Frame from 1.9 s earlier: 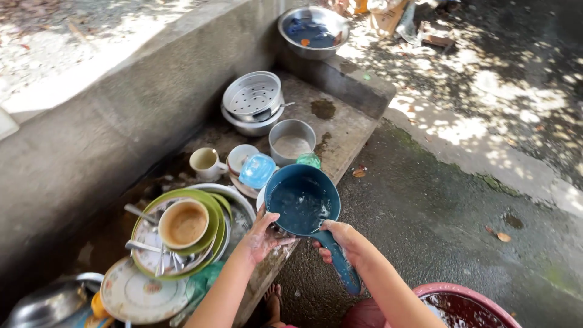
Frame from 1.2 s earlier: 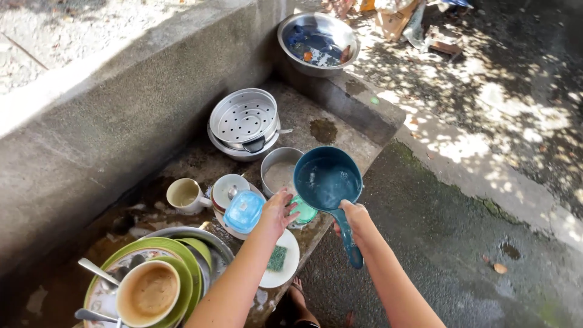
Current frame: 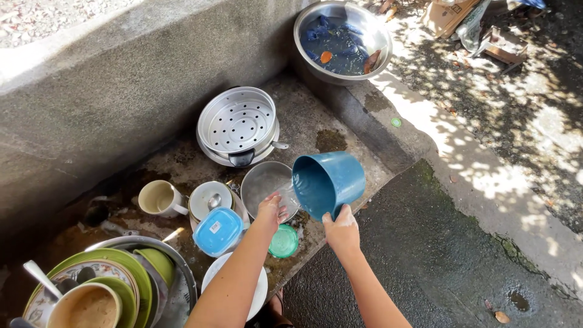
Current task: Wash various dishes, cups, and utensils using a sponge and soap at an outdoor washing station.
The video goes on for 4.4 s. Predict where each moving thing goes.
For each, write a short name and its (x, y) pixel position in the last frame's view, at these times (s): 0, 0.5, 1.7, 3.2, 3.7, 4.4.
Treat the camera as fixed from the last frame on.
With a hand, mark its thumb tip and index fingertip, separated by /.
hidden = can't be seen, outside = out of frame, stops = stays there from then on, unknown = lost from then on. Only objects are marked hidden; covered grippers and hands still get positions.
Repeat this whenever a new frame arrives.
teal plastic water dipper: (328, 186) (321, 172) (335, 193) outside outside outside
small container with blue lid: (219, 231) (219, 231) (216, 227) (206, 238) stops
left hand: (279, 197)/(278, 192) (278, 195)/(277, 191) (227, 213)/(231, 210) outside outside outside
right hand: (325, 214)/(337, 216) (319, 213)/(332, 210) (336, 214)/(329, 218) outside outside outside

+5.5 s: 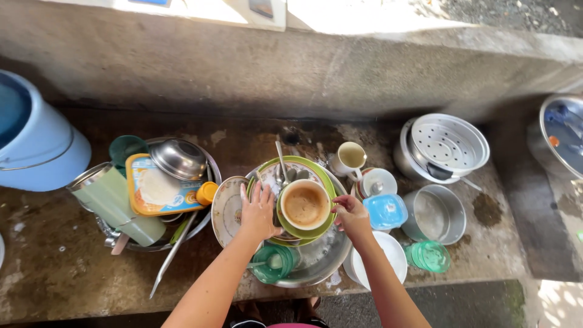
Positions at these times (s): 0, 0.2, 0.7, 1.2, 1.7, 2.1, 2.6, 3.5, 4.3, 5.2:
bunch of metal spoons: (271, 185) (271, 185) (276, 184) (258, 198) (215, 205) (198, 203) (300, 173) (415, 218) (428, 211) (428, 211)
metal spoon: (281, 162) (281, 162) (281, 162) (281, 168) (261, 202) (249, 191) (390, 181) (431, 227) hidden hidden
left hand: (281, 231)/(270, 191) (279, 219)/(268, 194) (259, 195)/(259, 189) (235, 201)/(236, 201) (185, 222)/(184, 218) (179, 228)/(172, 231) (288, 209)/(286, 206) (410, 232)/(412, 237) (388, 199)/(386, 188) (390, 214)/(381, 195)
right hand: (338, 207)/(334, 201) (337, 212)/(334, 206) (331, 211)/(328, 205) (273, 171)/(286, 170) (249, 190)/(256, 188) (248, 192)/(255, 193) (428, 171)/(418, 173) (447, 235)/(440, 229) (410, 187)/(409, 185) (367, 189)/(369, 193)

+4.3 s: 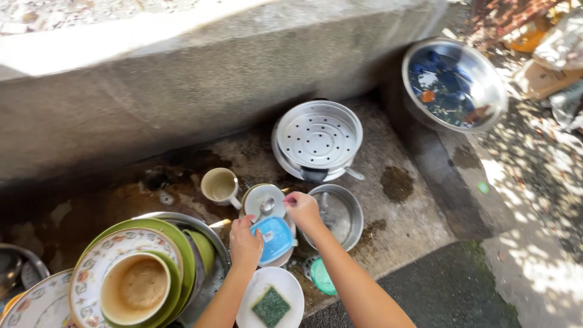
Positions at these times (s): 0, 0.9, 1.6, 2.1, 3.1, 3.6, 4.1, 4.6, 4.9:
metal spoon: (266, 208) (270, 199) (332, 228) hidden hidden hidden hidden hidden hidden
metal spoon: outside outside outside outside outside (325, 247) hidden hidden hidden
left hand: (259, 231)/(254, 219) (264, 249)/(252, 228) (287, 242)/(283, 229) (152, 310)/(154, 296) outside outside (237, 319)/(238, 308) outside outside
right hand: (288, 204)/(288, 201) (261, 210)/(267, 212) (336, 237)/(337, 230) (286, 265)/(289, 251) outside (320, 261)/(312, 256) (318, 233)/(313, 233) (147, 302)/(138, 293) outside

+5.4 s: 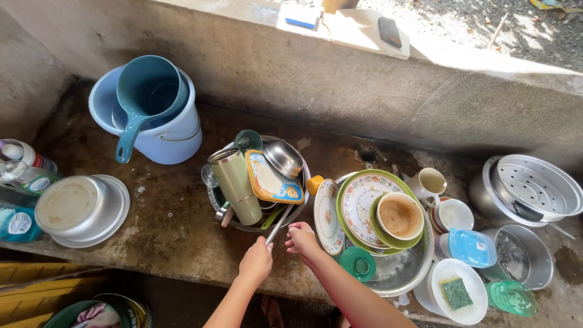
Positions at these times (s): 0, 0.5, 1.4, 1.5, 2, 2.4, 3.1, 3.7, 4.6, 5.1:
small metal pot: (518, 258) (518, 258) (518, 258) (518, 258) (518, 258) (518, 258) (518, 258) (518, 258) (518, 258) (505, 256)
long metal skimmer: (279, 225) (280, 229) (309, 211) (309, 212) (301, 215) (304, 218) (471, 252) (548, 296) (546, 298) outside
wooden spatula and green tongs: (226, 216) (226, 216) (215, 198) (215, 196) (218, 212) (193, 222) (466, 224) (531, 260) (518, 259) outside
left hand: (270, 244)/(265, 248) (268, 249)/(263, 256) (238, 217)/(226, 205) (238, 217)/(224, 205) (214, 233)/(203, 229) (181, 269)/(170, 275) (425, 260)/(416, 263) (512, 276)/(503, 280) (504, 271)/(487, 263) (509, 299)/(477, 279)
right hand: (291, 231)/(289, 226) (277, 226)/(275, 228) (303, 221)/(303, 227) (305, 217)/(305, 222) (298, 212)/(298, 215) (302, 213)/(301, 216) (460, 251)/(454, 248) (537, 296)/(537, 299) (535, 292)/(526, 286) (529, 277)/(525, 275)

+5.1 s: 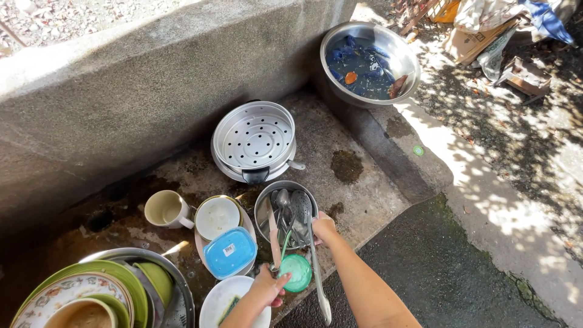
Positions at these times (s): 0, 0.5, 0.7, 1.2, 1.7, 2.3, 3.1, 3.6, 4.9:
small metal pot: (286, 214) (308, 212) (324, 206) stops
translucent green plastic cup: (295, 272) (294, 272) (293, 271) (291, 257) stops
green and yellow sponge: (229, 309) (229, 309) (229, 309) (229, 309) (229, 309) (235, 316) (253, 301) (212, 327) outside
left hand: (290, 273)/(268, 266) (281, 277)/(277, 262) (281, 275)/(278, 258) (281, 265)/(275, 246) (275, 274)/(270, 258) outside outside outside outside
right hand: (312, 218)/(312, 215) (336, 218)/(333, 212) (355, 205)/(350, 200) (324, 240)/(326, 240) (326, 222)/(317, 220) (241, 305)/(236, 288) (247, 301)/(249, 284) outside/(223, 308) outside

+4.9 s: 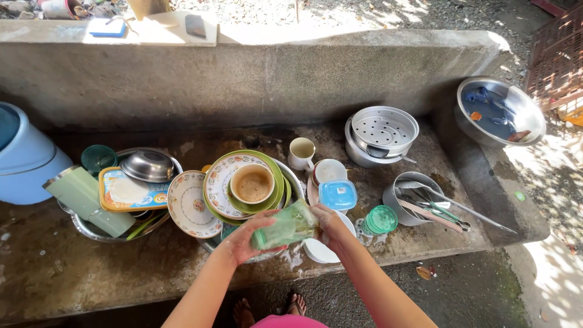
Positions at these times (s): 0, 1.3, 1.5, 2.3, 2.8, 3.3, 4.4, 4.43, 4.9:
translucent green plastic cup: (283, 227) (267, 220) (272, 216) (281, 229) (274, 223) (304, 247) (386, 220) stops
green and yellow sponge: (305, 217) (275, 225) (277, 220) (297, 218) (315, 218) (331, 219) (404, 232) (404, 231) (409, 224)
left hand: (274, 220)/(282, 212) (253, 200)/(256, 206) (264, 195)/(263, 196) (264, 218)/(269, 220) (261, 217)/(284, 220) (321, 244)/(299, 219) (369, 218)/(363, 207) (371, 218)/(364, 208) (377, 216)/(372, 209)
right hand: (310, 207)/(306, 210) (287, 212)/(270, 211) (267, 231)/(270, 217) (287, 199)/(290, 202) (254, 261)/(256, 251) (339, 211)/(327, 213) (401, 225)/(402, 226) (400, 224)/(401, 226) (406, 222)/(411, 222)

